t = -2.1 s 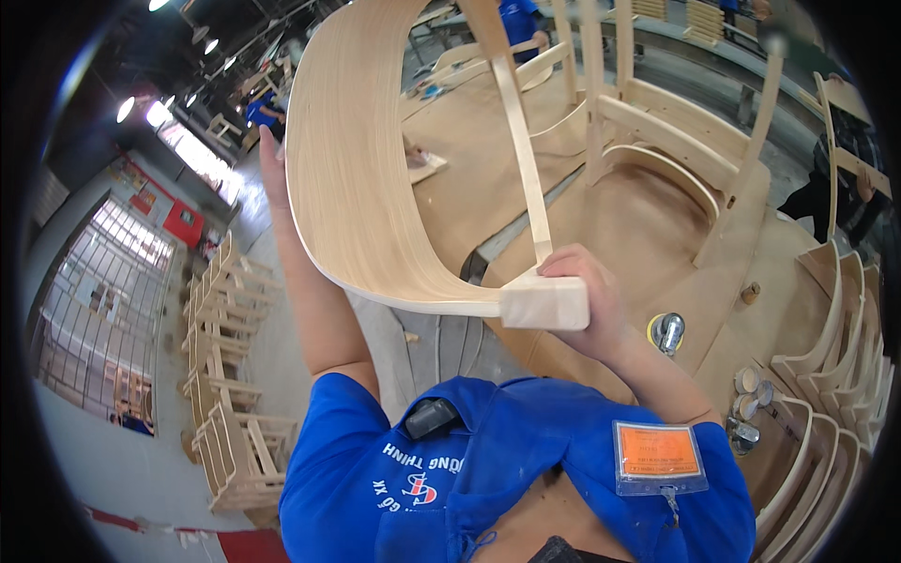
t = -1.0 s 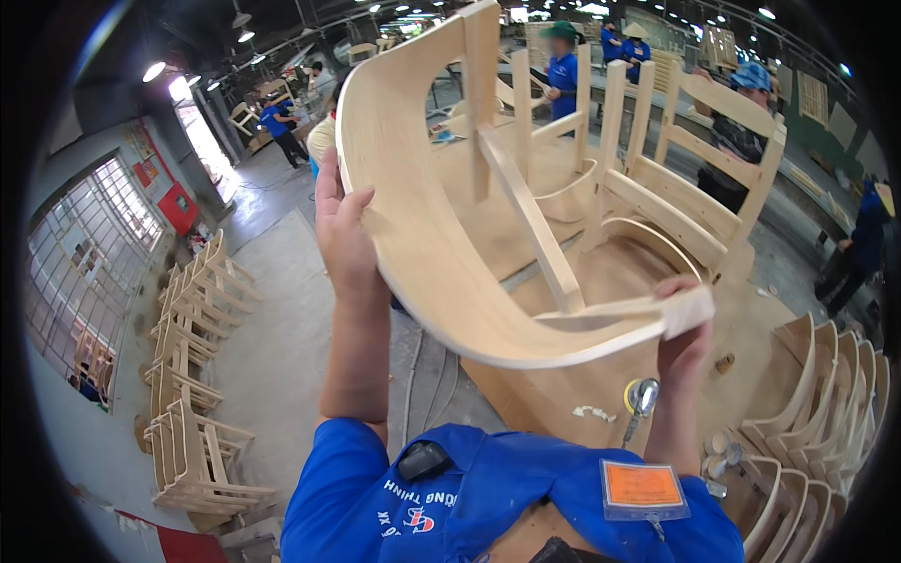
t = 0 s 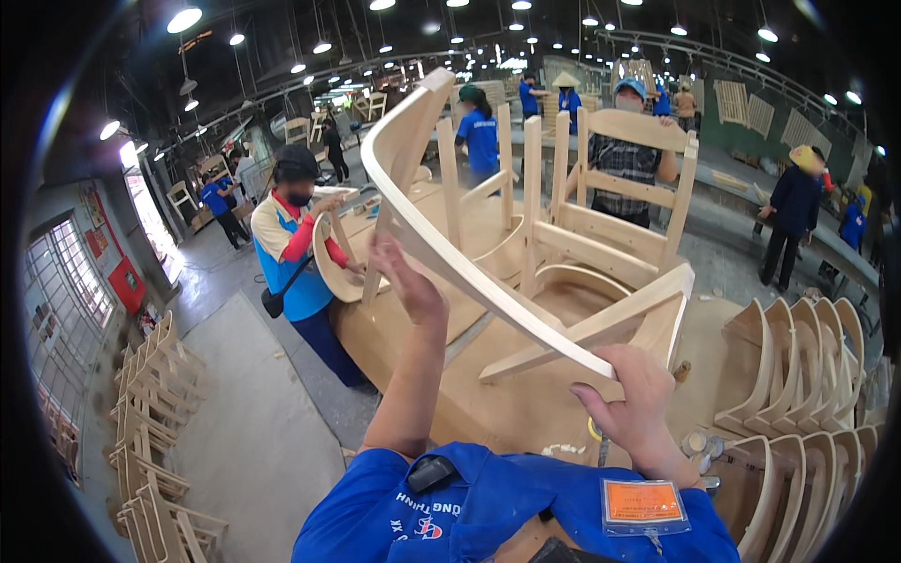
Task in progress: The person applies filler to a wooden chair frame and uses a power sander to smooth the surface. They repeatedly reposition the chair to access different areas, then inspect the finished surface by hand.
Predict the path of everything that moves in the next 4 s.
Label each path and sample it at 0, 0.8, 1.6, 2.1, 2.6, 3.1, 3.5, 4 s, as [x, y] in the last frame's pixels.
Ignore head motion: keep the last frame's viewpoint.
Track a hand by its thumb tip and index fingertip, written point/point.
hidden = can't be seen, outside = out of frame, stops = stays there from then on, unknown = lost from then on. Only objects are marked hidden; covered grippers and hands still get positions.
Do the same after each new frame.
wooden chair frame with curved backrest: [472, 279] [455, 285] [380, 235] [433, 256] [445, 248] [451, 254] [443, 248] [443, 241]
wooden chair frame with curved backrest: [483, 190] [483, 190] [483, 190] [483, 190] [483, 190] [483, 190] [433, 154] [423, 159]
left hand: [383, 250]/[384, 229] [422, 276]/[433, 269] [380, 249]/[362, 248] [436, 266]/[424, 254] [478, 280]/[470, 270] [457, 128]/[430, 116] [433, 119]/[429, 122] [413, 131]/[395, 127]
right hand: [576, 382]/[598, 349] [693, 350]/[699, 335] [478, 343]/[490, 338] [512, 360]/[523, 362] [521, 196]/[554, 177] [542, 187]/[560, 176] stops

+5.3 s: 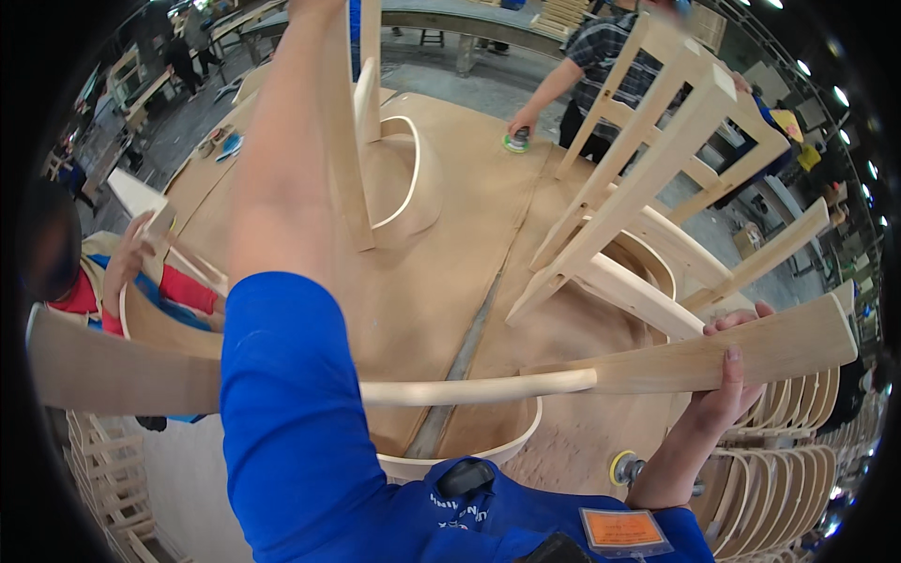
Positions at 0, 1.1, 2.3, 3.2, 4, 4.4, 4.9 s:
wooden chair frame with curved backrest: [450, 393] [453, 507] [375, 211] [399, 219] stops
wooden chair frame with curved backrest: [633, 296] [633, 296] [633, 296] [633, 296] [701, 447] [671, 522] [572, 553]
left hand: outside [73, 362]/[80, 328] [161, 114]/[151, 116] [598, 375]/[601, 355] [762, 406]/[766, 378] outside outside
right hand: [732, 343]/[758, 301] [733, 364]/[752, 330] [546, 88]/[573, 61] [560, 500]/[565, 479] [610, 558]/[618, 547] [626, 495]/[650, 472] [620, 473]/[632, 445]

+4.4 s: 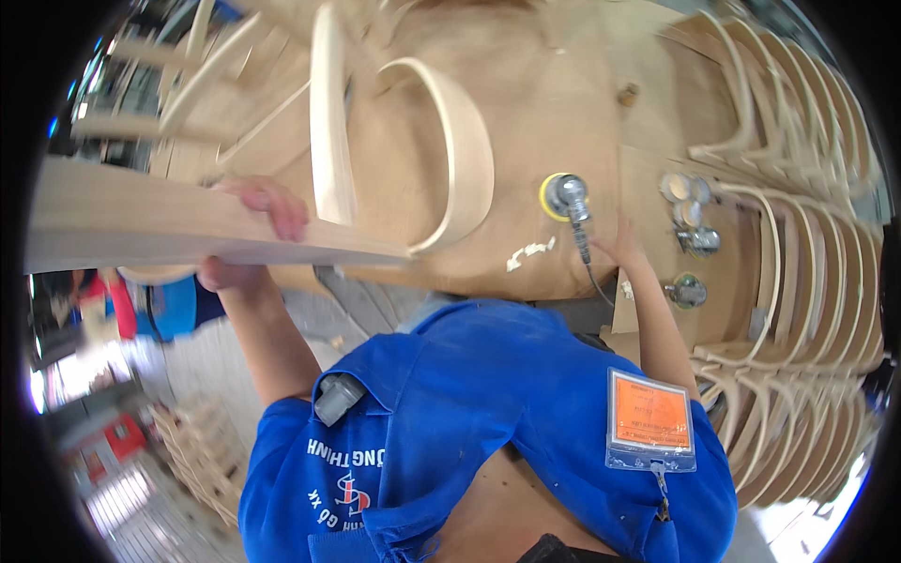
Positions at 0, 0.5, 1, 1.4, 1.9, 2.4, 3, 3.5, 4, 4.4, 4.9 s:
wooden chair frame with curved backrest: [331, 120] [300, 198] [303, 177] [305, 180] [315, 161] [319, 169] [286, 173] [307, 167] [275, 168] [255, 167] [265, 154]
power sander with yellow pad: [565, 196] [537, 190] [400, 252] [419, 172] [422, 228] [445, 115] [438, 119] [505, 183] [574, 201] stops
left hand: [200, 282]/[263, 188] [172, 370]/[206, 256] [171, 372]/[203, 265] [176, 358]/[213, 261] [201, 334]/[226, 314] [195, 343]/[216, 339] [201, 328]/[229, 322] [200, 333]/[222, 325] [145, 318]/[170, 300] [98, 324]/[142, 260] [92, 311]/[120, 258]
right hand: [592, 241]/[619, 208] [545, 197]/[542, 156] [403, 281]/[368, 247] [428, 174]/[405, 155] [436, 237]/[407, 215] [457, 119]/[434, 95] [454, 114]/[434, 89] [529, 190]/[513, 152] [583, 215]/[590, 180] [523, 175]/[540, 163] [498, 126]/[505, 135]

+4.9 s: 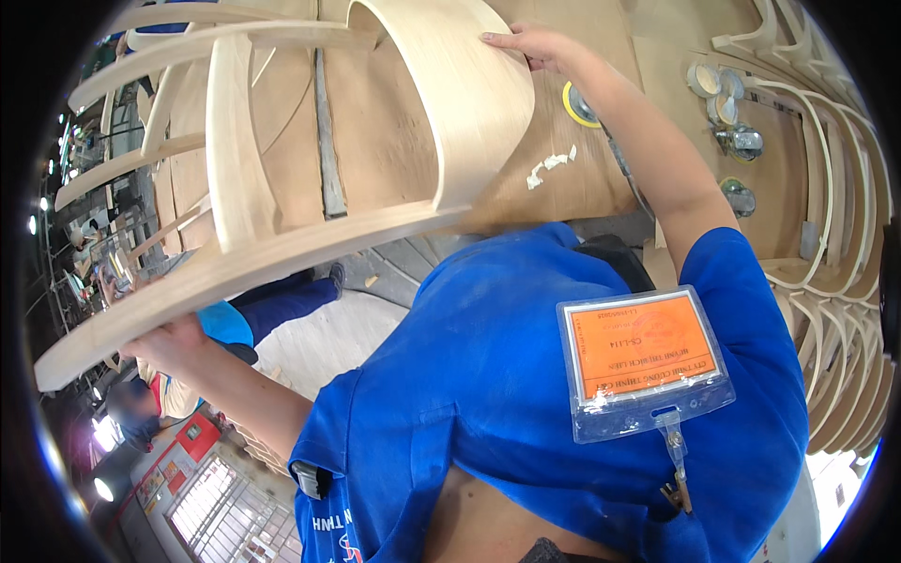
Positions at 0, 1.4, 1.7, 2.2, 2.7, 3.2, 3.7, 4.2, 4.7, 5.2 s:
wooden chair frame with curved backrest: [234, 141] [237, 168] [230, 192] [200, 290] [107, 269] [162, 432] [196, 418] [202, 250] [192, 371] [239, 366]
left hand: [115, 352]/[126, 294] [266, 338]/[262, 314] [214, 329]/[213, 341] [160, 298]/[170, 263] [145, 246]/[161, 172] [143, 412]/[126, 322] [169, 388]/[152, 354] [155, 371]/[147, 363] [146, 361]/[138, 353] [130, 351]/[127, 338]
right hand: [478, 36]/[493, 45] [506, 56]/[506, 43] [540, 130]/[538, 107] [572, 84]/[575, 30] unknown

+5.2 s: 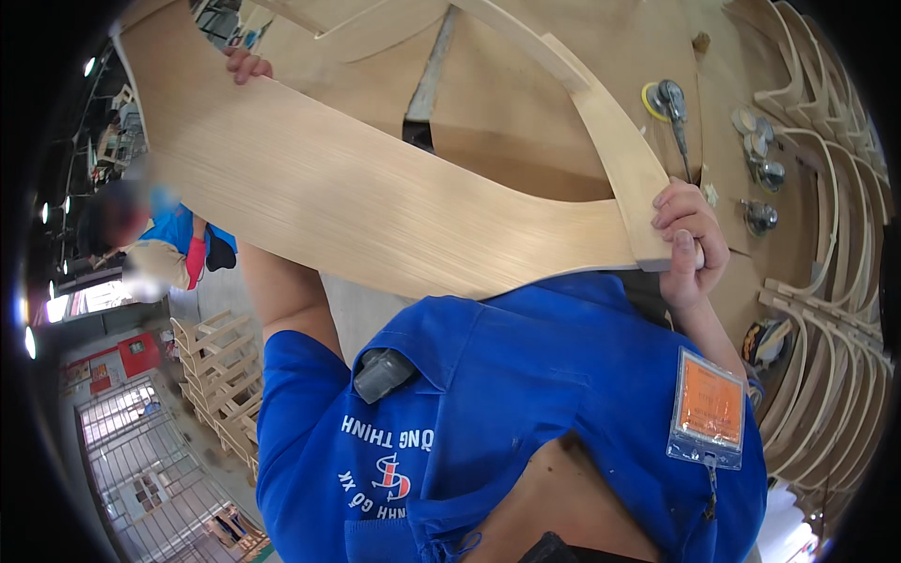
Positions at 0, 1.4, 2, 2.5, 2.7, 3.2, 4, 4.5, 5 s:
wooden chair frame with curved backrest: [493, 21] outside outside outside outside outside [344, 10] outside outside
left hand: [202, 78]/[227, 48] outside outside outside outside outside [382, 10]/[365, 0] [375, 17]/[353, 2] [492, 14]/outside
right hand: [676, 231]/[671, 235] [712, 142]/[706, 55] [784, 164]/[772, 113] [817, 112]/[843, 107] unknown

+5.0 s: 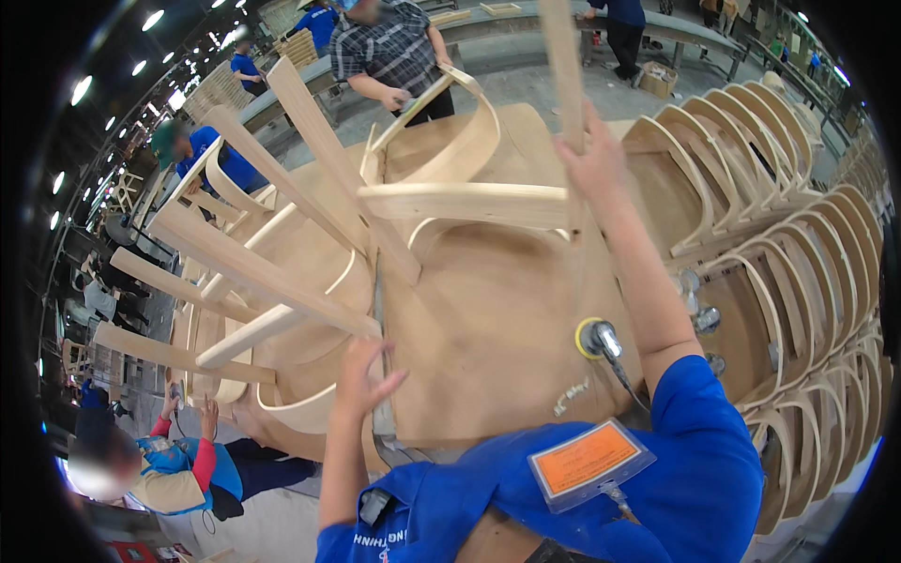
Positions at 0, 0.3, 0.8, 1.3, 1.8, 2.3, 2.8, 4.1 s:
wooden chair frame with curved backrest: [472, 203] [491, 265] [419, 359] [383, 402] [377, 403] [375, 407] [378, 369] [369, 346]
power sander with yellow pad: [597, 339] [597, 339] [594, 340] [563, 347] [460, 442] [475, 354] [480, 401] [479, 337]
left hand: [403, 371]/[388, 347] [524, 178]/[449, 118] [273, 537]/[252, 405] [204, 547]/[230, 474] outside/[238, 481] outside/[245, 484] outside/[252, 501] [271, 553]/[261, 504]
right hand: [554, 140]/[584, 102] [509, 243]/[555, 170] [583, 340]/[586, 301] [571, 348]/[560, 317] [455, 443]/[443, 437] [473, 351]/[460, 342] [482, 408]/[459, 403] [480, 332]/[459, 321]

